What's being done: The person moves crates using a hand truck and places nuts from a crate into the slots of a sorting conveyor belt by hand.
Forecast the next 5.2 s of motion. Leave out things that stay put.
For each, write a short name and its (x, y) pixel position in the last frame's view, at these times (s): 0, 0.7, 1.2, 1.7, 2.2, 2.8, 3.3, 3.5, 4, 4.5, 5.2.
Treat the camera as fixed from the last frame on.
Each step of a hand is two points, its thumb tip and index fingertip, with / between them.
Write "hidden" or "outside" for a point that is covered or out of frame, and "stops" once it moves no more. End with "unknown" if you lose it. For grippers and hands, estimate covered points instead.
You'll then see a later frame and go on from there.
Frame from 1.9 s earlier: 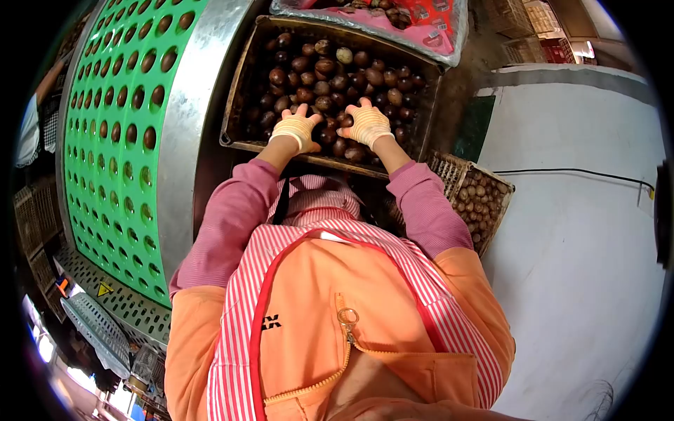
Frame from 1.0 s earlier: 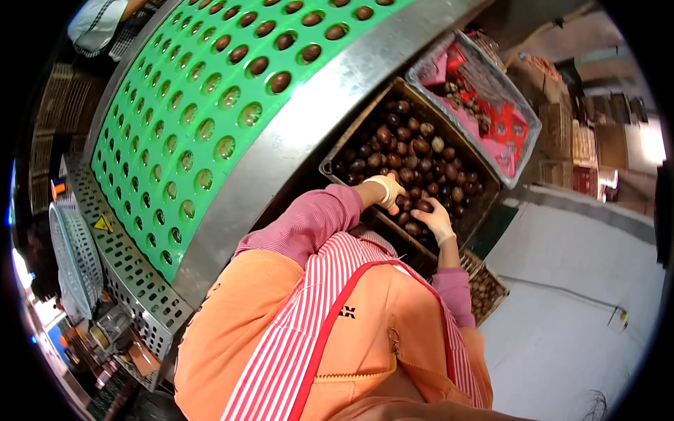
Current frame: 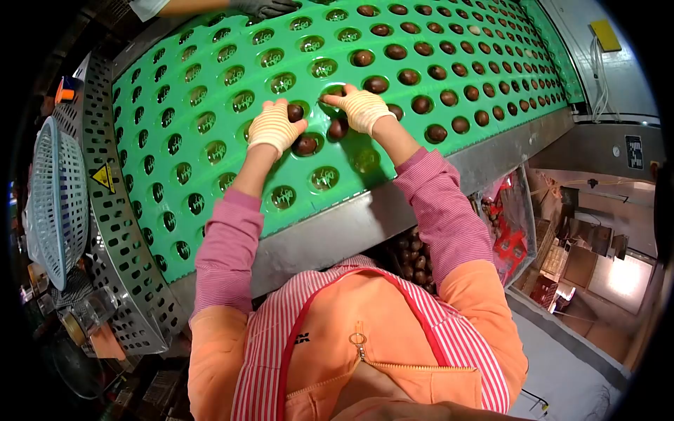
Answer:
handful of dark brown nuts: (297, 124) (293, 115) (292, 110) (292, 110) (292, 110) hidden hidden hidden hidden hidden hidden
handful of dark brown nuts: hidden hidden hidden hidden hidden hidden (423, 234) (310, 197) (233, 166) (225, 148) (229, 149)
handful of dark brown nuts: hidden hidden hidden hidden (435, 264) (432, 268) (423, 264) (420, 264) (420, 266) (305, 144) (262, 141)
left hand: (304, 122)/(284, 104) (310, 150)/(313, 133) (379, 181)/(392, 167) (428, 245)/(445, 240) (436, 241)/(440, 240) (430, 244)/(430, 237) (420, 253)/(426, 229) (324, 221)/(317, 188) (233, 160)/(224, 142) (216, 127)/(206, 109) (229, 154)/(231, 138)
right hand: (351, 106)/(335, 94) (401, 69)/(366, 74) (424, 245)/(420, 240) (438, 273)/(448, 259) (429, 272)/(434, 257) (424, 276)/(429, 263) (417, 269)/(426, 260) (412, 269)/(425, 259) (411, 266)/(418, 262) (295, 165)/(298, 136) (259, 159)/(258, 145)

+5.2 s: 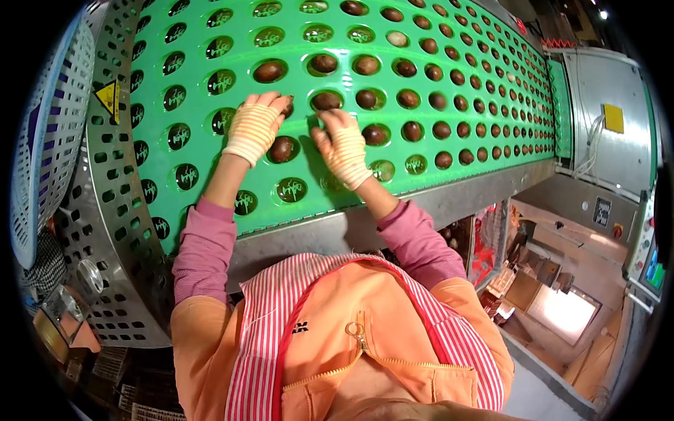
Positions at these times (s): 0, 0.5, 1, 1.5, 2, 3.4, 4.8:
handful of dark brown nuts: (326, 114) (381, 134) hidden hidden hidden hidden hidden
left hand: (279, 114)/(286, 97) (290, 149)/(285, 132) (293, 157)/(302, 143) (397, 92)/(414, 84) (386, 58)/(395, 51) (408, 265)/(415, 261) (189, 177)/(171, 156)
right hand: (315, 132)/(320, 116) (377, 148)/(384, 130) (407, 147)/(401, 137) (431, 266)/(435, 260) (420, 317)/(421, 314) (431, 280)/(445, 272) (446, 264)/(443, 257)

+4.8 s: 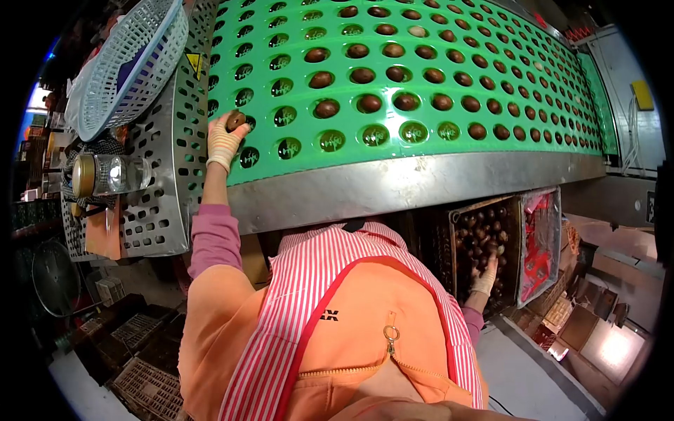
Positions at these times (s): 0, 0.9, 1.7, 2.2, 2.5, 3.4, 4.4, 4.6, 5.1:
handful of dark brown nuts: (236, 121) (228, 83) (254, 82) hidden hidden hidden hidden hidden hidden
handful of dark brown nuts: (481, 263) (274, 90) (359, 98) hidden hidden hidden hidden hidden hidden
handful of dark brown nuts: hidden hidden hidden hidden hidden (475, 216) (487, 224) (445, 191) (312, 140)
handful of dark brown nuts: hidden hidden hidden hidden hidden (487, 289) (497, 247) (464, 193) (412, 133)
left hand: (245, 122)/(234, 108) (232, 73)/(228, 63) (268, 72)/(270, 59) (295, 83)/(282, 67) (453, 159)/(458, 132) (463, 226)/(475, 225) (495, 223)/(498, 217) (455, 193)/(458, 177) (317, 145)/(313, 126)
right hand: (493, 252)/(492, 248) (284, 99)/(277, 95) (356, 102)/(355, 88) (464, 236)/(468, 229) (484, 288)/(500, 289) (479, 296)/(487, 286) (500, 248)/(495, 238) (459, 195)/(456, 182) (414, 141)/(407, 122)

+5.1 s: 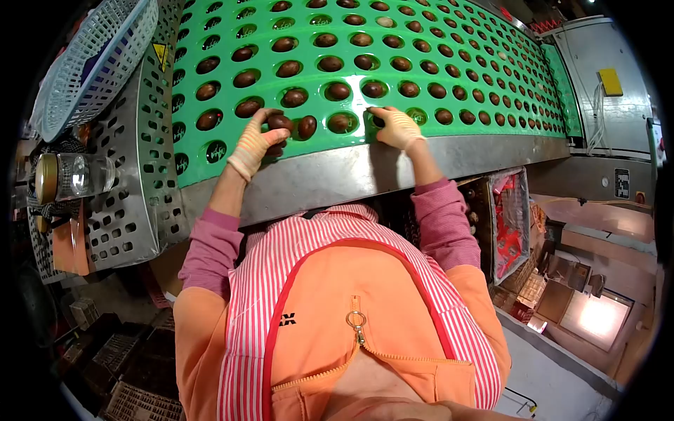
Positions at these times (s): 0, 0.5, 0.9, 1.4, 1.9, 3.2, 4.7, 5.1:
handful of dark brown nuts: (280, 128) (216, 143) (216, 149) hidden hidden hidden hidden hidden
handful of dark brown nuts: (379, 119) (358, 120) (318, 123) hidden hidden hidden hidden hidden
left hand: (286, 133)/(280, 115) (221, 140)/(207, 125) (221, 158)/(223, 136) (271, 138)/(260, 123) (318, 152)/(318, 128) (445, 220)/(456, 206) (422, 261)/(437, 239) (420, 259)/(437, 236)
right hand: (382, 127)/(374, 108) (373, 118)/(372, 97) (309, 135)/(305, 123) (328, 144)/(335, 126) (355, 136)/(365, 122) (431, 287)/(445, 273) (444, 269)/(437, 265) (445, 258)/(440, 253)

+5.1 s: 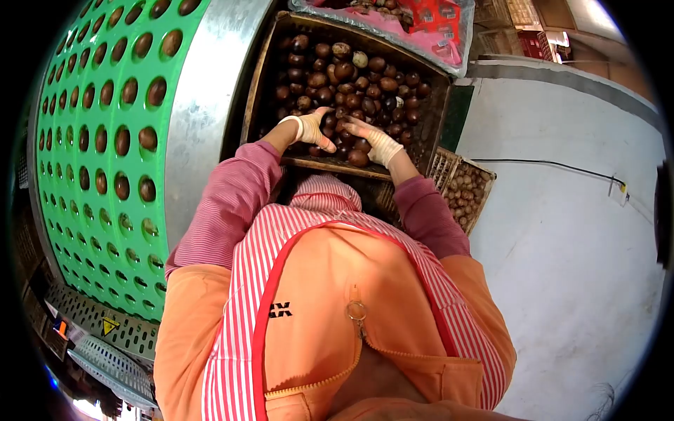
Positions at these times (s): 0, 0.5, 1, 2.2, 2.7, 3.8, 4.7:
double handful of dark brown nuts: (343, 137) (335, 125) (350, 118) (118, 153) (109, 142) (117, 151) hidden
left hand: (329, 154)/(326, 109) (331, 142)/(322, 99) (346, 130)/(334, 88) (116, 179)/(105, 159) (99, 157)/(88, 144) (88, 148)/(77, 138) (124, 120)/(125, 101)
right hand: (345, 126)/(348, 117) (337, 112)/(338, 108) (350, 95)/(338, 106) (121, 121)/(109, 118) (83, 130)/(75, 122) (145, 115)/(153, 101) (347, 103)/(351, 94)

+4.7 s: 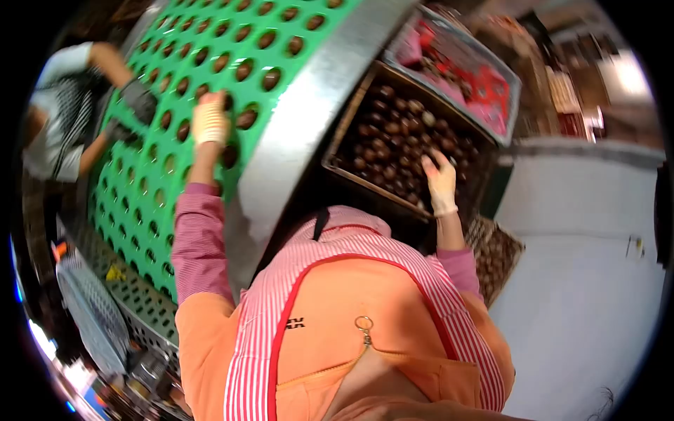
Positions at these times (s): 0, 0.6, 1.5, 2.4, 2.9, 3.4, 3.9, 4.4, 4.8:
handful of dark brown nuts: hidden hidden (388, 145) (407, 151) (198, 200) (166, 204) (151, 186) hidden hidden
handful of dark brown nuts: hidden hidden (422, 162) (429, 163) (224, 153) (181, 166) (161, 154) hidden hidden
left hand: (222, 112)/(227, 95) (378, 135)/(382, 110) (393, 162)/(390, 143) (411, 169)/(407, 148) (220, 215)/(200, 197) (165, 207)/(154, 198) (144, 175)/(140, 171) (157, 186)/(152, 180) (157, 174)/(150, 169)
right hand: (424, 157)/(426, 149) (424, 172)/(432, 149) (424, 180)/(421, 164) (427, 163)/(423, 156) (231, 168)/(218, 145) (181, 160)/(167, 160) (160, 150)/(152, 148) (208, 193)/(199, 186) (328, 169)/(324, 159)

